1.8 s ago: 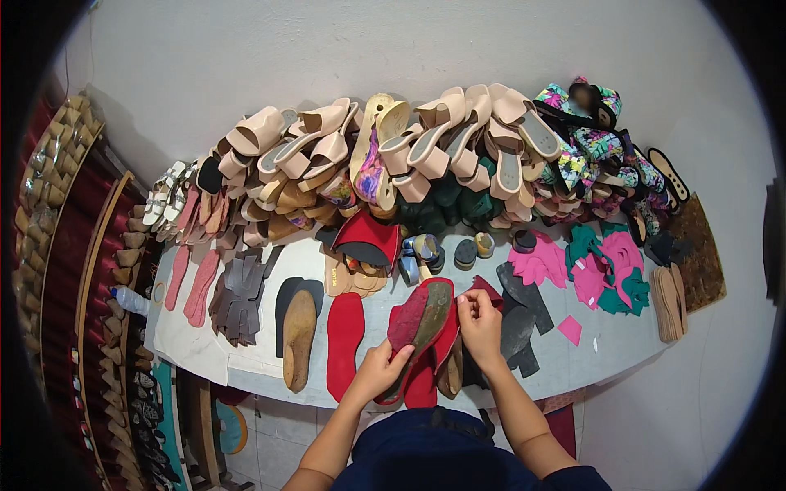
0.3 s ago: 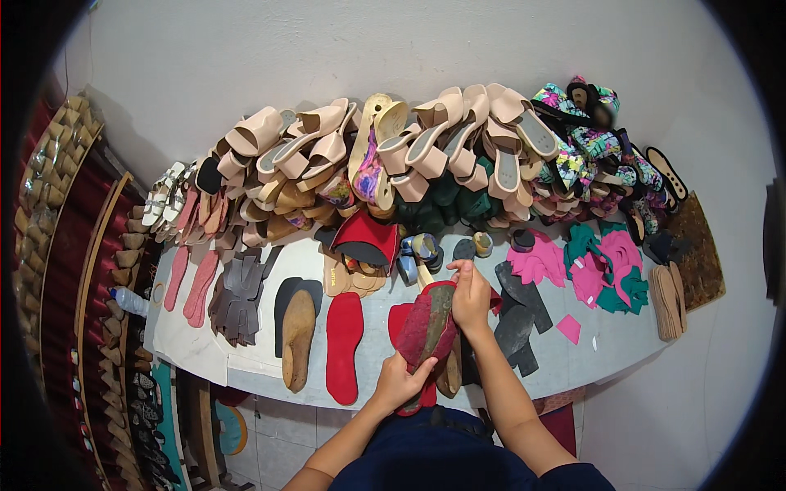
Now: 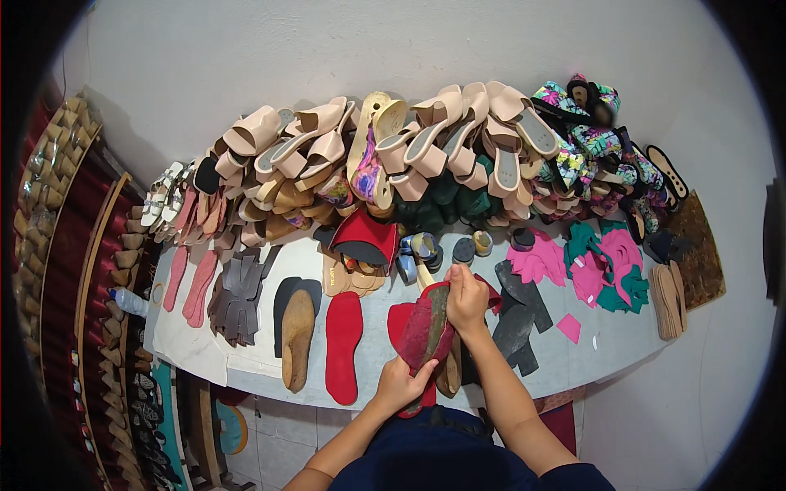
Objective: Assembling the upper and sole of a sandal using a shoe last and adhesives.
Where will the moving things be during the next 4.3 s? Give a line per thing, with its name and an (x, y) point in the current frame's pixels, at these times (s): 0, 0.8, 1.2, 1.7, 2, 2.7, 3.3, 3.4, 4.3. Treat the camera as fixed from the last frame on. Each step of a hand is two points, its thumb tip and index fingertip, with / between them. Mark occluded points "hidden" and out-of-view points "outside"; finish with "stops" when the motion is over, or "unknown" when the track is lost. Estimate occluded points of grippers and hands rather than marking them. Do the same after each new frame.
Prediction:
left hand: (436, 363)/(426, 343) (441, 361)/(428, 350) (440, 359)/(425, 349) (433, 358)/(424, 345) (440, 358)/(432, 345) (430, 351)/(429, 347) (420, 345)/(427, 348) (423, 345)/(427, 346) (416, 343)/(424, 347)
right hand: (456, 267)/(450, 277) (417, 285)/(422, 272) (421, 284)/(421, 282) (457, 255)/(441, 263) (458, 283)/(456, 279) (436, 306)/(439, 295) (433, 304)/(435, 294) (429, 305)/(432, 294) (425, 306)/(427, 295)

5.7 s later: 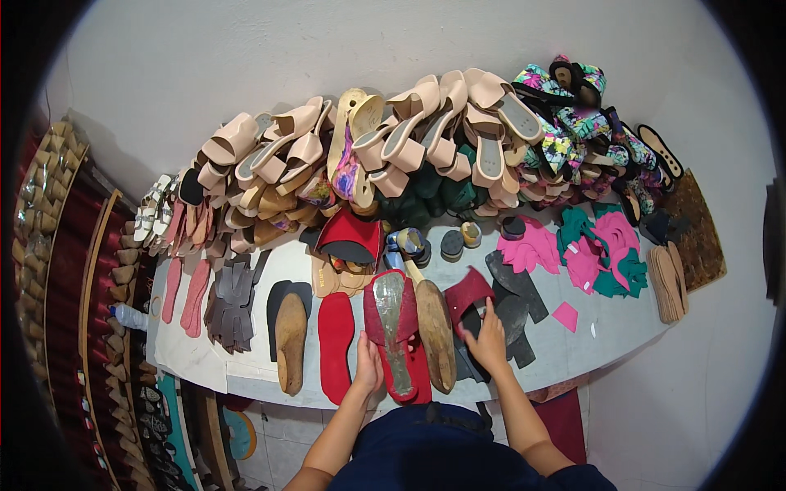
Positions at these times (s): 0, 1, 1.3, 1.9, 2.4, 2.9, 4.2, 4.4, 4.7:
black rubber outsole: (469, 344) (513, 322) (499, 330) (423, 324) (418, 325) (414, 319) (423, 329) stops
loose maroon sandal upper: (468, 297) (531, 273) (555, 285) stops
left hand: (362, 329)/(395, 322) (370, 327)/(404, 323) (371, 323)/(406, 317) (381, 323)/(405, 311) (390, 328)/(412, 320) (416, 338)/(410, 316) (400, 332)/(418, 322) (407, 335)/(418, 321) (432, 353)/(423, 325)
right hand: (468, 332)/(492, 299) (542, 305)/(539, 300) (526, 315)/(517, 305) (441, 312)/(444, 291) (438, 310)/(448, 292) (437, 308)/(449, 287) (421, 261)/(426, 259) stops

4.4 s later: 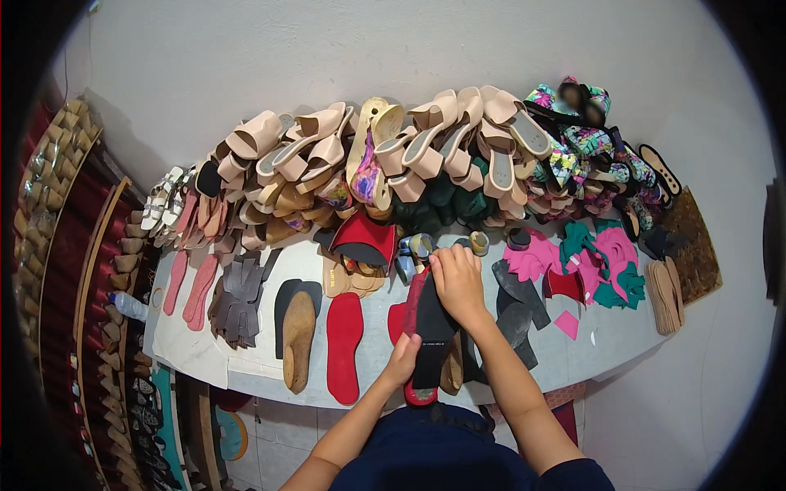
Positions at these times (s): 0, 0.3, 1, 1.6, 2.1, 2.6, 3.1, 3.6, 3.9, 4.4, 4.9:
red slide sandal with maroon strap: (415, 327) (415, 330) (418, 336) (417, 338) (417, 334) (416, 334) (420, 338) (427, 329) (435, 324) (423, 327) (428, 334)
black rubber outsole: (434, 329) (436, 330) (439, 337) (438, 338) (438, 337) (437, 336) (439, 340) (444, 329) (450, 329) hidden hidden
left hand: (420, 333)/(429, 321) (443, 352)/(435, 325) (440, 362)/(447, 342) (445, 364)/(447, 348) (445, 360)/(449, 347) (444, 360)/(449, 346) (442, 365)/(446, 352) (425, 372)/(435, 328) (427, 372)/(444, 339) (413, 361)/(425, 324) (395, 322)/(428, 334)
right hand: (433, 260)/(440, 260) (432, 260)/(439, 262) (435, 253)/(441, 274) (431, 256)/(442, 270) (436, 248)/(443, 264) (433, 241)/(440, 261) (434, 245)/(440, 277) (453, 233)/(452, 264) (470, 232)/(461, 267) (446, 271)/(452, 290) (439, 273)/(431, 279)

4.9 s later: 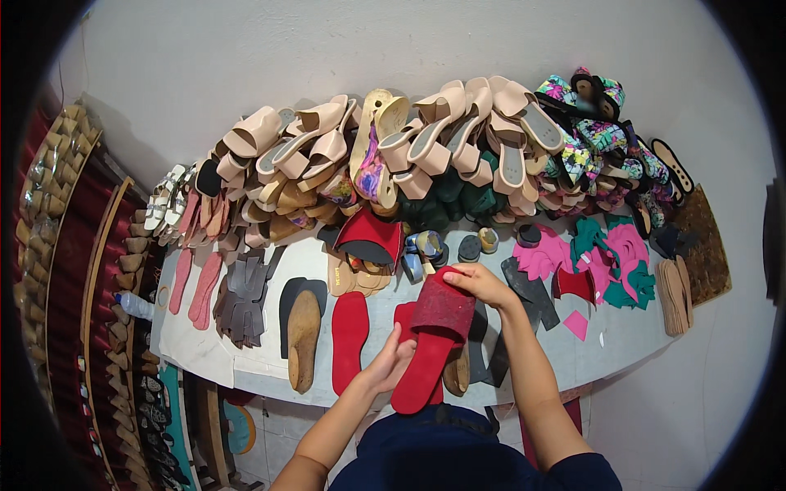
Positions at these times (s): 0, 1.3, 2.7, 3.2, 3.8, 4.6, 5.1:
red slide sandal with maroon strap: (435, 336) (365, 325) (359, 358) (383, 327) (384, 329) (383, 345) (383, 353)
multicolored block heel: (488, 241) (496, 251) (373, 378) (382, 377) hidden hidden hidden
left hand: (401, 324)/(434, 335) (371, 347)/(385, 324) (357, 381)/(378, 364) (375, 365)/(376, 345) (381, 365)/(373, 348) (383, 382)/(375, 365) (378, 387)/(376, 372)
right hand: (446, 274)/(439, 280) (492, 257)/(504, 240) (391, 306)/(380, 316) (390, 279)/(390, 279) (381, 285)/(382, 282) (392, 294)/(396, 285) (414, 361)/(412, 334)

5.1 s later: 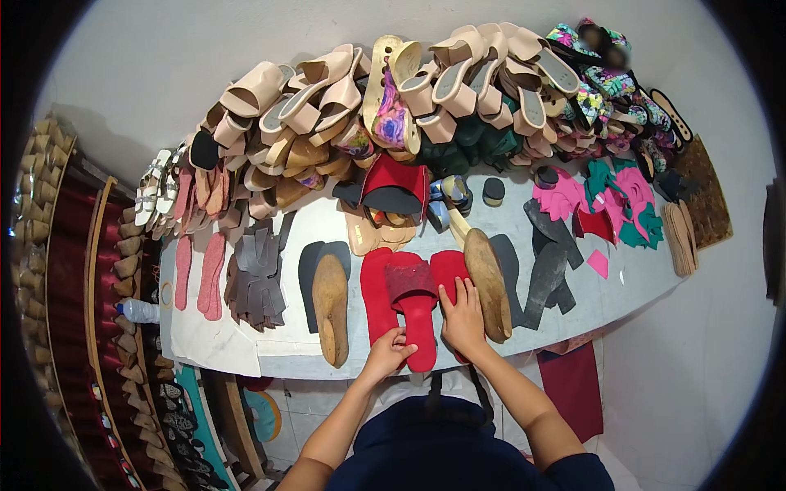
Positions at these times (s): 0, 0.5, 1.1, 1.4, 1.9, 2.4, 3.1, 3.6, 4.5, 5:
left hand: (415, 346)/(410, 331) (419, 338)/(413, 322) (422, 337)/(414, 319) (424, 338)/(415, 318) (420, 350)/(411, 334) (425, 352)/(415, 340) (427, 356)/(414, 340) (430, 358)/(418, 341) stops
right hand: (450, 313)/(445, 285) (433, 333)/(435, 318) (433, 338)/(439, 314) (436, 339)/(442, 314) (434, 353)/(442, 322) stops

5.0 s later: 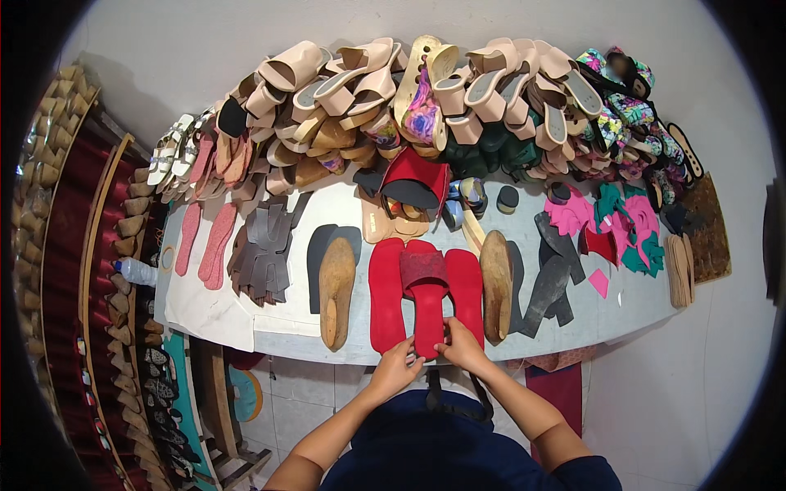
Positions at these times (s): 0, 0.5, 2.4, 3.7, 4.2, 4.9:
red slide sandal with maroon strap: (426, 297) (428, 298) (433, 291) (153, 387) (88, 324) (77, 308)
left hand: (424, 358)/(416, 337) (423, 350)/(417, 344) (435, 348)/(432, 336) (187, 415)/(188, 407) (110, 344)/(115, 340) (83, 312)/(91, 314)
right hand: (437, 347)/(443, 322) (441, 347)/(447, 322) (452, 317)/(445, 302) (178, 411)/(173, 391) (107, 339)/(109, 328) (83, 309)/(88, 299)

